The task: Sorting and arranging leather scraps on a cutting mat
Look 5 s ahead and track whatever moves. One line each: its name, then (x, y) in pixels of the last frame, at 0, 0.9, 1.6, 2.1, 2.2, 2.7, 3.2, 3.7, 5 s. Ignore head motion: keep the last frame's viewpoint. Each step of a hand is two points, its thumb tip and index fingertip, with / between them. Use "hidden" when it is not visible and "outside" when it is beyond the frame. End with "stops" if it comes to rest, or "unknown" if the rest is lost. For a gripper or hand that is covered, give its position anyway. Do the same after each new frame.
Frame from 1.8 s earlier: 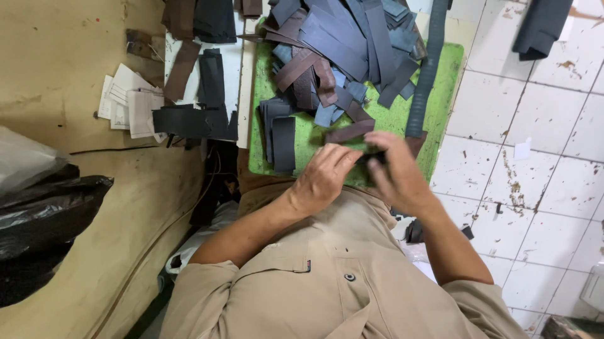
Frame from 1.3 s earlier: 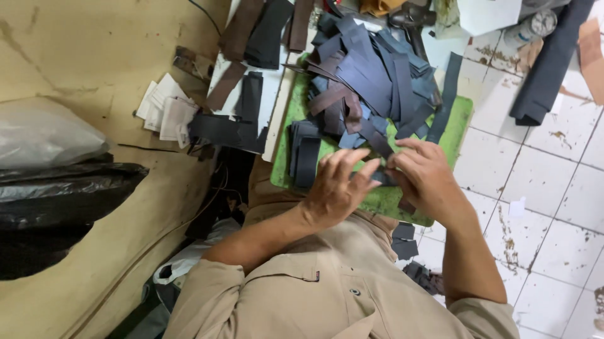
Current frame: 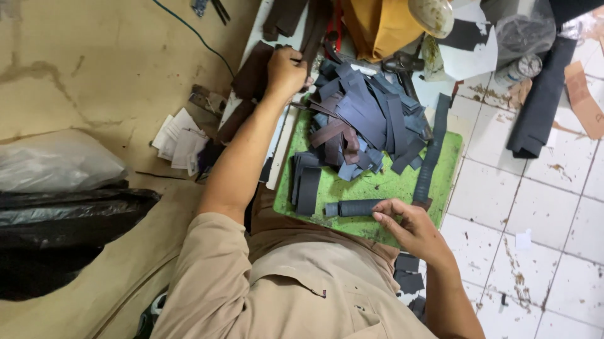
brown leather strip: (312, 38) (307, 56) stops
long dark teal leather strip: hidden (357, 97) (361, 151) (441, 133) (440, 141) (434, 156) stops
small bunch of dark leather strips: hidden hidden hidden hidden hidden hidden (355, 96) (389, 154) (362, 207)
narrow black leather strip: hidden hidden hidden hidden hidden hidden (404, 112) (430, 127) hidden
left hand: (304, 61)/(304, 57) (332, 125)/(324, 116) (355, 149)/(354, 136) (417, 186)/(420, 189) (410, 190)/(415, 193) (381, 188)/(389, 180) (348, 128)/(357, 102) (367, 151)/(370, 142) (347, 208)/(353, 192)
right hand: (376, 217)/(374, 217) (380, 95)/(382, 97) (386, 171)/(382, 163) (460, 130)/(449, 116) (456, 131)/(449, 117) (388, 141)/(400, 122) (413, 130)/(414, 122) (430, 145)/(437, 139) (377, 218)/(375, 201)

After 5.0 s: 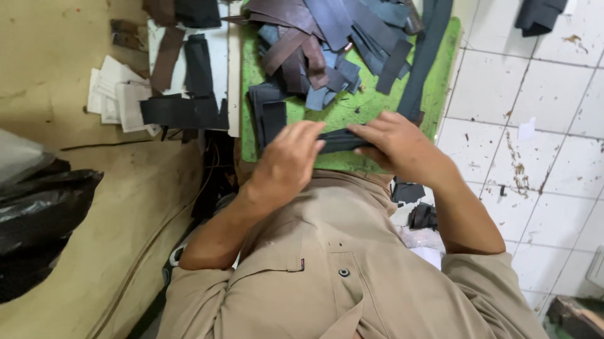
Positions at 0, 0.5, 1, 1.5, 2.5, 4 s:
stack of short dark leather strips: (340, 140) (342, 147) (347, 138) (356, 139) (356, 123) outside
small bunch of dark leather strips: (340, 138) (343, 146) (347, 138) (355, 138) (356, 123) outside
left hand: (322, 143)/(326, 123) (331, 159)/(330, 140) (336, 149)/(339, 125) (340, 145)/(342, 131) (340, 142)/(342, 126) (340, 145)/(332, 119)
right hand: (359, 148)/(355, 127) (360, 154)/(356, 135) (360, 154)/(359, 116) outside outside (423, 14)/outside

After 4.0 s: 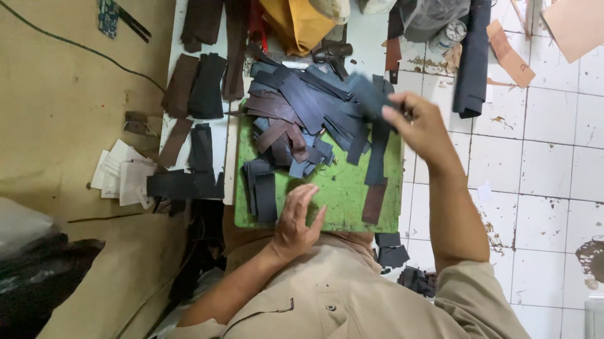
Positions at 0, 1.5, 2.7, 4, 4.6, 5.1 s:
stack of short dark leather strips: (370, 96) (365, 34) stops
small bunch of dark leather strips: (370, 96) (362, 36) (362, 36) hidden hidden hidden
bunch of blue-grey leather strips: (304, 104) (302, 88) (328, 163) (335, 198) (378, 43) (369, 25)
left hand: (325, 207)/(317, 186) (325, 207)/(326, 193) (324, 198)/(327, 183) (329, 204)/(330, 194) (330, 200)/(327, 186) (331, 201)/(327, 186)
right hand: (377, 112)/(379, 104) (305, 101)/(315, 81) (328, 174)/(326, 168) (349, 210)/(344, 195) (389, 60)/(389, 57) (381, 36)/(379, 30)

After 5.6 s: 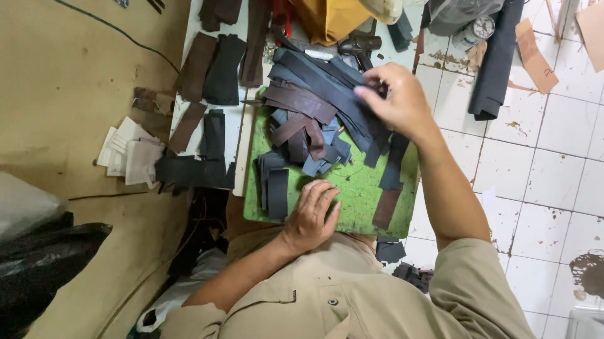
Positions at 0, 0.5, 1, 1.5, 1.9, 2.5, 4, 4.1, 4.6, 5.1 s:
bundle of long dark blue leather strips: (327, 91) (329, 89) (350, 106) (334, 176) (329, 181) (357, 198) (360, 207) stops
left hand: (339, 203)/(339, 189) (339, 206)/(339, 193) (339, 208)/(337, 195) (341, 188)/(350, 167) (343, 198)/(336, 175) (363, 209)/(369, 197) (352, 204)/(350, 207) (355, 202)/(354, 204) (364, 196)/(365, 188) (351, 224)/(360, 203)
right hand: (362, 89)/(366, 74) (340, 122)/(351, 101) (352, 112)/(356, 97) (346, 200)/(345, 166) (375, 221)/(372, 199) (390, 217)/(384, 200) (384, 211)/(384, 203) (387, 208)/(386, 203) (391, 214)/(386, 201) (379, 227)/(381, 207)

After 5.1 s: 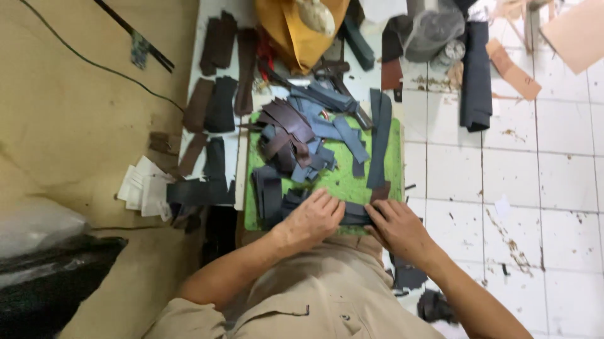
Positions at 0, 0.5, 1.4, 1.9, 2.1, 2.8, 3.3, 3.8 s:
bundle of long dark blue leather strips: (347, 213) (350, 206) (368, 203) (359, 204) (360, 207) (349, 203) (354, 200) (345, 204)
left hand: (340, 228)/(343, 204) (335, 210)/(340, 206) (354, 209)/(366, 194) (344, 203)/(357, 192) (351, 205)/(359, 198) (343, 206)/(348, 188) (341, 196)/(348, 187) (321, 202)/(330, 192)
right hand: (366, 227)/(365, 207) (376, 217)/(367, 202) (395, 218)/(411, 188) (402, 216)/(401, 202) (383, 214)/(376, 198) (386, 214)/(373, 199) (381, 217)/(371, 200) (393, 218)/(386, 204)

